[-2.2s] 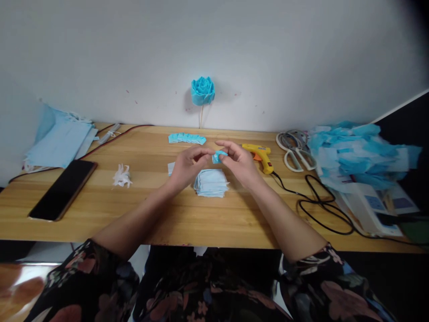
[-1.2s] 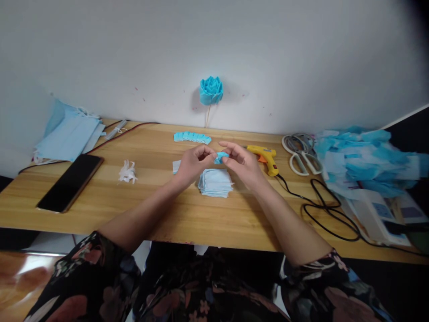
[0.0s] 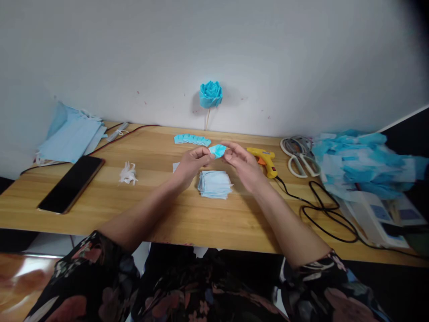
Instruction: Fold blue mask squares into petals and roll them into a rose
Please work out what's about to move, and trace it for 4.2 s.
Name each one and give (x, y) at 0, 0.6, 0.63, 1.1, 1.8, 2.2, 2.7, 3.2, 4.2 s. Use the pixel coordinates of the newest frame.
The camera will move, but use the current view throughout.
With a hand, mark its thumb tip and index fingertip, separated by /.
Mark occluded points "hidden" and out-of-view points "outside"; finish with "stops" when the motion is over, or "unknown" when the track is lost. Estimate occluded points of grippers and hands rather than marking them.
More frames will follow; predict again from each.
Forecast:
small folded blue petal: (218, 151) (220, 154) (219, 154) (223, 156) (222, 156) (212, 145) (219, 150) (218, 149) (200, 133)
left hand: (215, 156)/(208, 161) (218, 159)/(211, 164) (218, 159)/(211, 164) (220, 161)/(216, 164) (218, 158)/(214, 163) (210, 147)/(204, 156) (214, 153)/(210, 160) (214, 153)/(209, 160) (197, 137)/(194, 147)
right hand: (225, 155)/(221, 143) (226, 156)/(219, 145) (228, 155)/(220, 144) (229, 151)/(227, 140) (230, 149)/(226, 141) (239, 144)/(235, 140) (234, 146)/(225, 148) (233, 146)/(228, 153) (264, 167)/(266, 166)

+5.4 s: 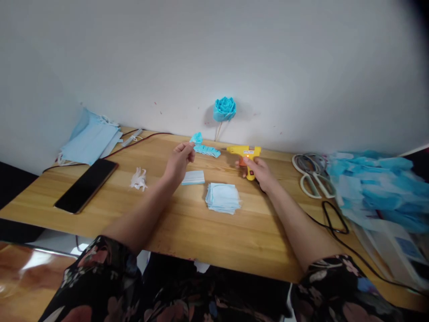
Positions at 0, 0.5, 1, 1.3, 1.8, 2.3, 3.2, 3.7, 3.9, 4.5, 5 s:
small folded blue petal: (197, 138) (211, 152) (216, 154) (222, 157) (230, 161) (228, 161) (228, 161) (228, 160) (224, 154) stops
yellow hot glue gun: (246, 155) (256, 153) (278, 168) stops
left hand: (195, 142)/(190, 152) (208, 155)/(204, 155) (212, 156)/(207, 158) (218, 160)/(213, 161) (205, 146)/(202, 150) (190, 138)/(191, 141) (183, 138)/(186, 141) (193, 152)/(197, 153) (194, 153)/(199, 152) (198, 165)/(198, 164) (197, 168)/(195, 169)
right hand: (242, 156)/(238, 158) (249, 152)/(244, 156) (282, 154)/(289, 169) (234, 155)/(229, 154) (233, 154)/(236, 160) (234, 148)/(231, 147) (218, 149)/(217, 140) (226, 164)/(225, 148) (222, 157)/(221, 144) (231, 161)/(226, 151) (235, 168)/(227, 164)

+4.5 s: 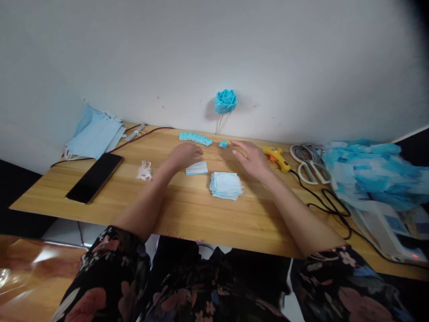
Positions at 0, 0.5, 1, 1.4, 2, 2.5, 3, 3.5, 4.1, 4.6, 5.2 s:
pale blue mask square: (197, 168) (199, 168) (225, 161) (228, 160) (232, 153) (235, 157) (236, 158) (225, 147) (229, 147) (230, 149) (231, 152)
left hand: (201, 157)/(201, 156) (200, 160)/(199, 161) (225, 156)/(225, 154) (227, 157)/(231, 136) (224, 154)/(227, 155) (230, 158)/(226, 161) (233, 160)/(232, 161) (224, 152)/(222, 154) (227, 150)/(225, 160) (226, 146)/(228, 160) (230, 158)/(226, 163)
right hand: (233, 152)/(228, 143) (237, 158)/(229, 155) (232, 160)/(229, 142) (230, 162)/(225, 149) (234, 160)/(233, 143) (245, 152)/(245, 159) (246, 151)/(246, 160) (246, 155)/(243, 145) (241, 156)/(239, 156) (242, 154)/(240, 156) (237, 157)/(232, 148)

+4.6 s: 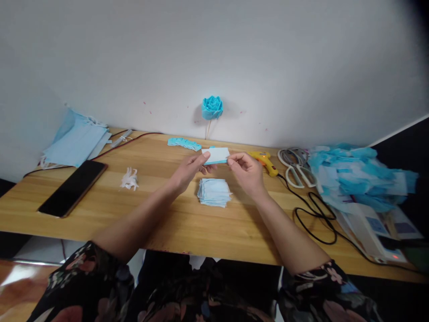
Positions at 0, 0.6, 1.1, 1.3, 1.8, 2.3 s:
pale blue mask square: (216, 156) (217, 158) (219, 155) (202, 144) (207, 149) (215, 158)
left hand: (211, 153)/(215, 166) (216, 164)/(213, 169) (216, 160)/(213, 167) (201, 145)/(202, 155) (205, 149)/(201, 156) (215, 162)/(209, 169)
right hand: (229, 160)/(227, 161) (223, 164)/(219, 154) (221, 163)/(221, 153) (237, 153)/(237, 137) (248, 146)/(242, 149) (221, 169)/(218, 147)

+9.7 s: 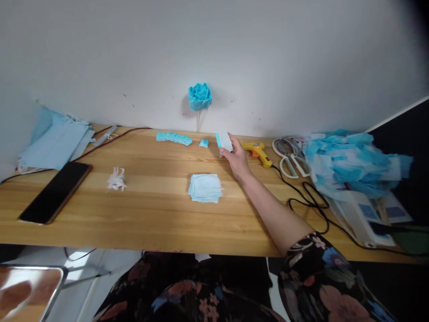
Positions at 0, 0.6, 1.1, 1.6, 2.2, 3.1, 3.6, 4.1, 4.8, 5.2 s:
pale blue mask square: (225, 141) (222, 141) (213, 146) (205, 145) (197, 147) (200, 149) (199, 152) (201, 156) (173, 137) (175, 138)
right hand: (219, 148)/(225, 132) (218, 149)/(224, 131) (212, 158)/(215, 129) (225, 144)/(220, 130) (204, 148)/(207, 123) (207, 153)/(209, 136) (206, 156)/(205, 139) (208, 155)/(209, 136) (250, 131)/(249, 122) (235, 139)/(231, 132)

